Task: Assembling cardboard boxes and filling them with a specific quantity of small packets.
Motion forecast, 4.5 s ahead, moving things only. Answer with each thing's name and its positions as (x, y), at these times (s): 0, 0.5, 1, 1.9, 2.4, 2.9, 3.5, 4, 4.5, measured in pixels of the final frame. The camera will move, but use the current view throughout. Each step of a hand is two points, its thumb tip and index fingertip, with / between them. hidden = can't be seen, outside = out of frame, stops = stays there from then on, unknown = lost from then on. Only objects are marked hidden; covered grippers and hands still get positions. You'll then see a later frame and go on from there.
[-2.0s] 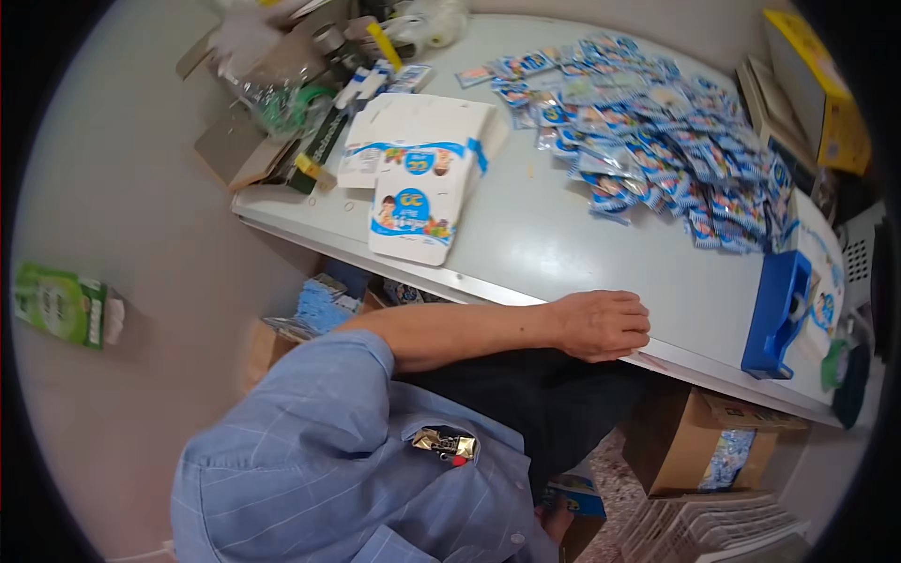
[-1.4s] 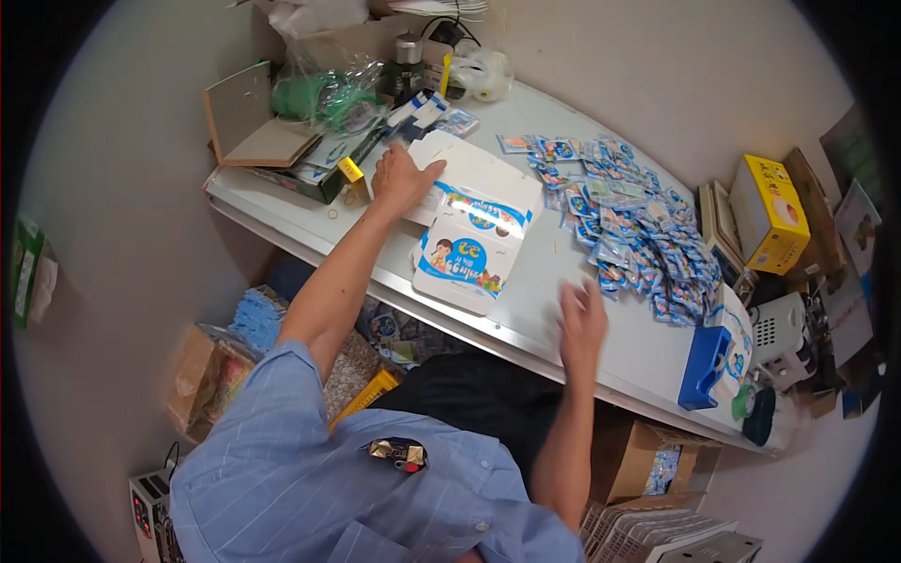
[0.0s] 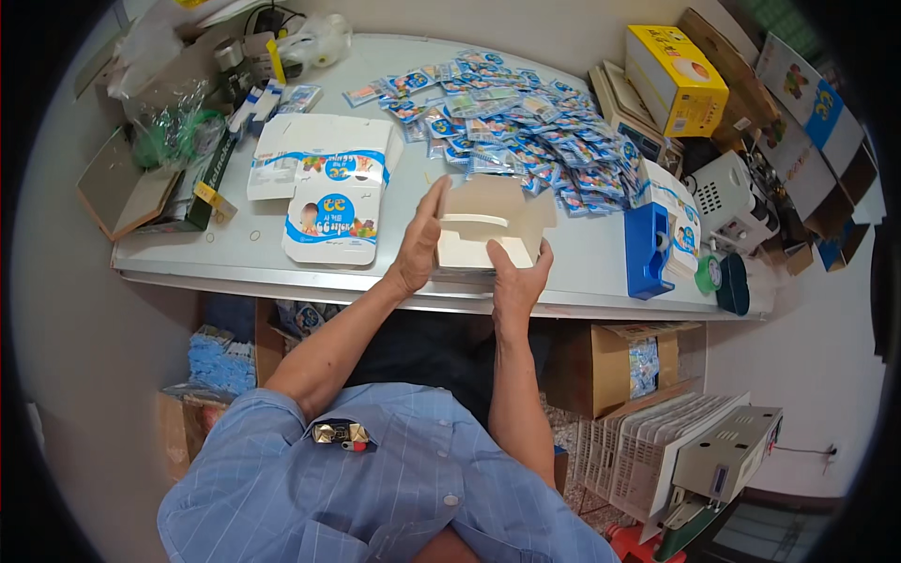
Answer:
white and blue printed carton: (490, 229) (485, 236) (481, 245) (471, 257) (433, 234) (426, 201) stops
stack of flat printed carton blanks: (332, 184) (332, 184) (332, 184) (332, 184) (332, 184) (332, 184) (321, 179) (318, 179) (307, 170)
left hand: (444, 221)/(441, 179) (463, 229)/(457, 197) (464, 226)/(456, 200) (442, 324)/(456, 320) (424, 302)/(438, 285) (421, 273)/(437, 260) (383, 193)/(353, 149) (381, 188)/(363, 134) (369, 171)/(351, 129)
right hand: (497, 239)/(535, 238) (516, 212)/(521, 189) (507, 224)/(506, 222) (496, 313)/(500, 244) (509, 188)/(504, 142) (509, 159)/(489, 122) (527, 190)/(513, 150) (474, 196)/(493, 166) (488, 199)/(496, 163)

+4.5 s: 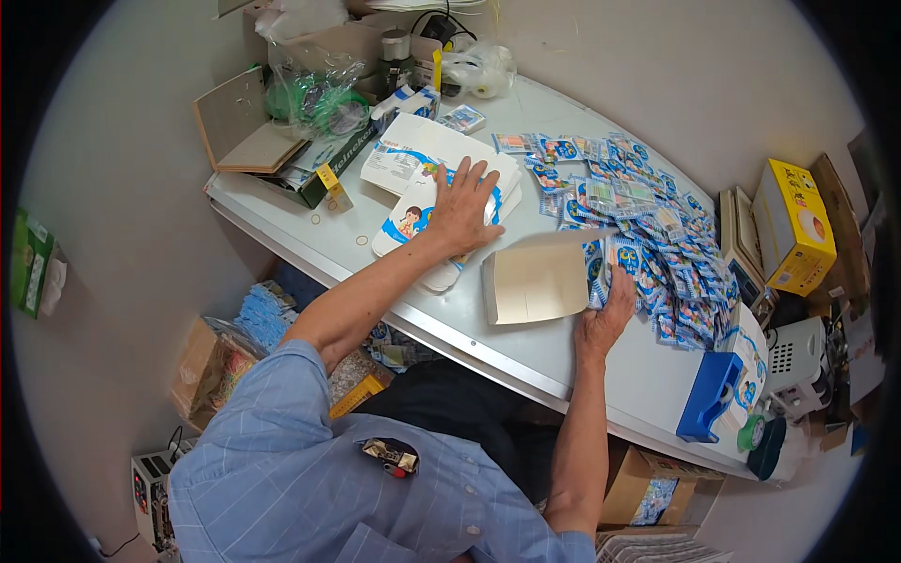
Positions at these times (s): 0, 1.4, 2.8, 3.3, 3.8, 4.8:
bunch of small blue packets: (612, 267) (581, 374) (588, 349) (579, 346) (581, 347) (590, 352)
left hand: (495, 224)/(494, 176) (575, 383)/(571, 365) (586, 368)/(588, 340) (578, 360)/(573, 336) (578, 361)/(574, 338) (573, 376)/(587, 320)
right hand: (594, 297)/(615, 266) (598, 383)/(593, 375) (635, 344)/(634, 336) (595, 273)/(632, 273) (632, 290)/(652, 277) (634, 363)/(598, 344)

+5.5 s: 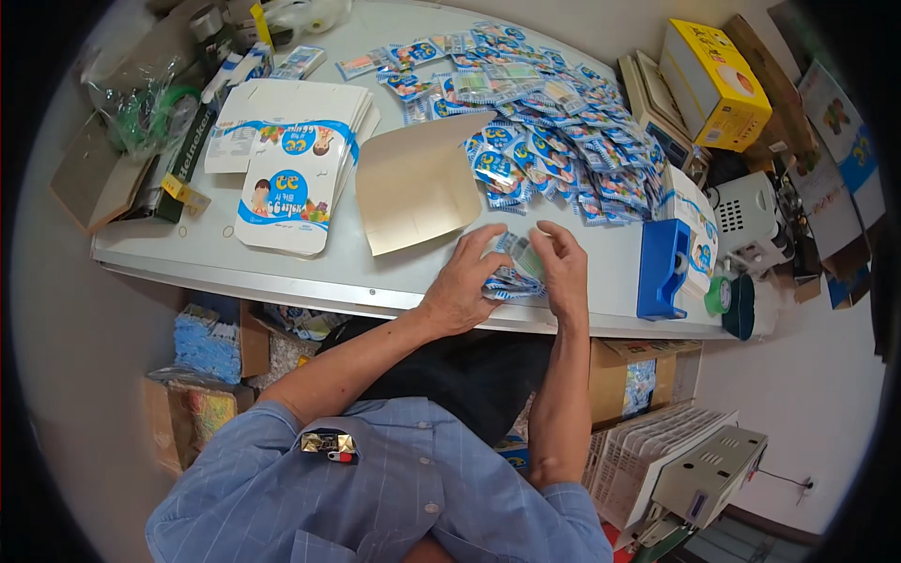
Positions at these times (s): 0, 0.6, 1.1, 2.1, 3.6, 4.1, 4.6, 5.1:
left hand: (504, 297)/(506, 267) (498, 290)/(500, 250) (504, 281)/(492, 251) (503, 295)/(491, 249) (508, 292)/(497, 252) (507, 297)/(499, 248) (509, 292)/(494, 232) (508, 293)/(495, 241)
right hand: (531, 236)/(534, 225) (502, 199)/(528, 178) (530, 171)/(534, 159) (532, 181)/(520, 191) (501, 175)/(513, 140) (546, 179)/(532, 161) (522, 220)/(515, 199) (541, 170)/(524, 150)

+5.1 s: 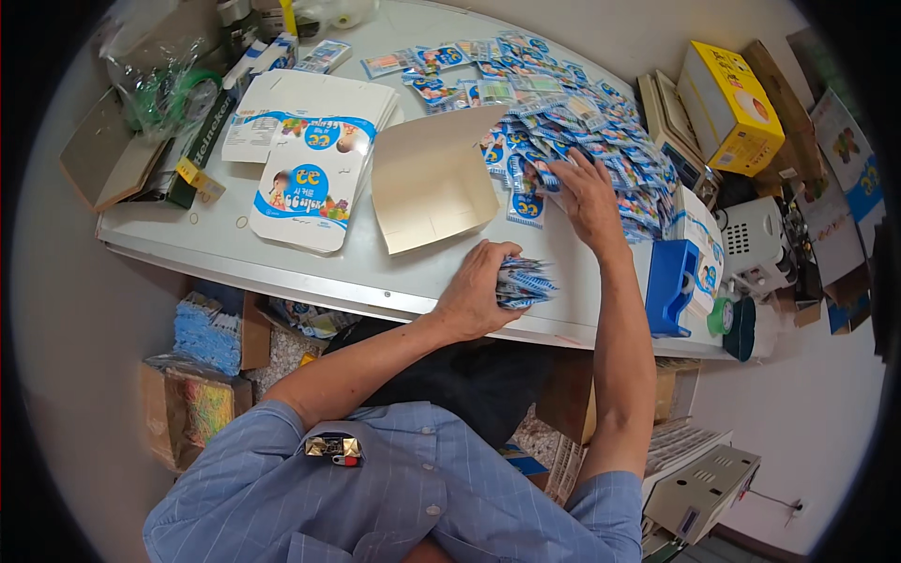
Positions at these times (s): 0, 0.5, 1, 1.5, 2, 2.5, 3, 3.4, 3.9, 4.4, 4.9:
white and blue printed carton: (434, 183) (434, 183) (434, 183) (434, 183) (434, 183) (438, 186) (446, 171) (435, 165) (416, 174) (409, 194) (419, 183)
bunch of small blue packets: (522, 283) (529, 283) (528, 281) (531, 275) (526, 271) (446, 170) (444, 175) (430, 194) (420, 202) (417, 218) (408, 210)
bunch of small blue packets: hidden hidden hidden hidden hidden hidden hidden hidden (521, 192) (484, 143) (555, 221)
left hand: (525, 306)/(517, 253) (526, 307)/(507, 223) (524, 304)/(514, 253) (526, 311)/(501, 212) (534, 315)/(523, 237) (471, 189)/(461, 183) (448, 208)/(405, 149) (433, 194)/(414, 185) (428, 208)/(405, 204) (425, 225)/(404, 219) (468, 246)/(462, 209)
right hand: (567, 187)/(553, 165) (531, 254)/(520, 251) (549, 188)/(538, 168) (563, 239)/(527, 230) (584, 242)/(543, 210) (472, 240)/(469, 231) (443, 244)/(445, 242) (436, 245)/(439, 231) (512, 183)/(530, 192) (462, 144)/(495, 142) (539, 214)/(554, 196)

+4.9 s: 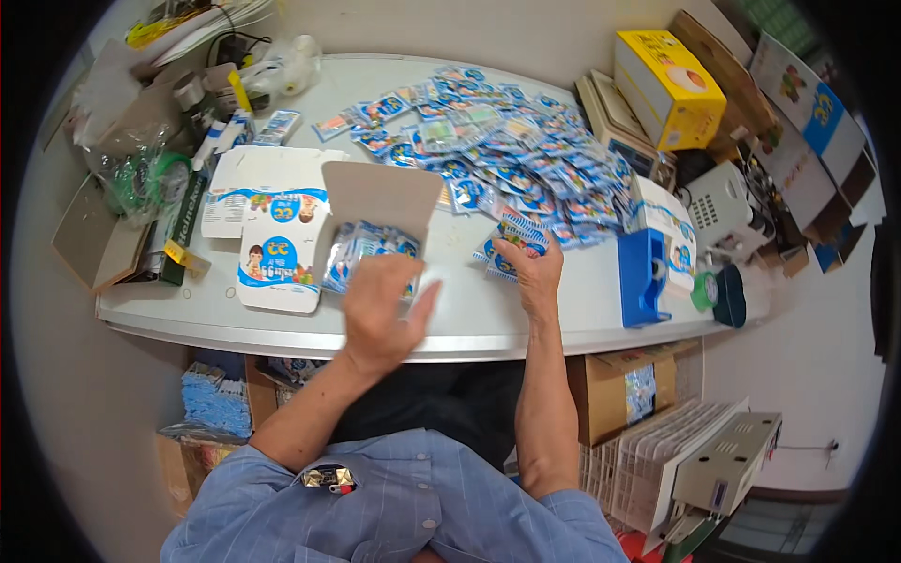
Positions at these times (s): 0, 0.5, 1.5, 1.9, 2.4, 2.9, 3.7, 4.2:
bunch of small blue packets: (514, 245) (491, 276) (503, 294) (511, 279) (507, 287) (496, 293) (506, 299) (509, 278)
left hand: (432, 285)/(418, 254) (494, 298)/(478, 257) (503, 315)/(510, 294) (504, 310)/(503, 287) (502, 309)/(501, 289) (498, 309)/(492, 276) (498, 315)/(499, 291) (493, 307)/(486, 253)
right hand: (496, 241)/(509, 222) (513, 259)/(496, 242) (524, 271)/(514, 262) (544, 266)/(532, 251) (546, 274)/(531, 263) (533, 275)/(505, 264) (478, 194)/(472, 176) (540, 267)/(516, 257)

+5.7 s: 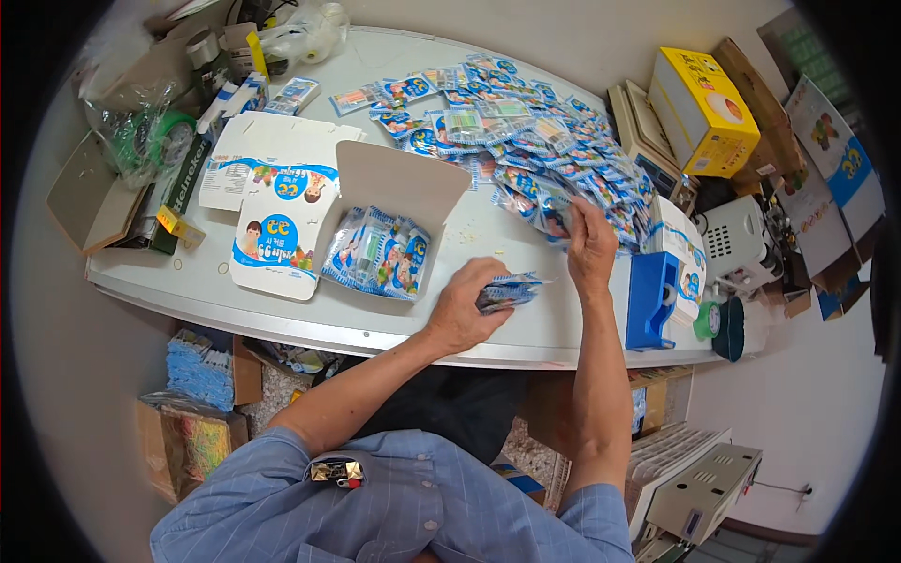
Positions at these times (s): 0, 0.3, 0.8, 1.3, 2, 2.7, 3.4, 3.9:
left hand: (507, 311)/(505, 277) (506, 313)/(510, 278) (507, 318)/(510, 283) (508, 316)/(512, 281) (503, 313)/(503, 278) (508, 330)/(510, 284) (512, 325)/(511, 282) (517, 327)/(496, 239)
right hand: (571, 212)/(571, 201) (553, 250)/(547, 244) (563, 263)/(555, 260) (531, 270)/(534, 255) (522, 281)/(518, 266) (560, 235)/(547, 242) (552, 239)/(562, 220) (538, 275)/(509, 263)

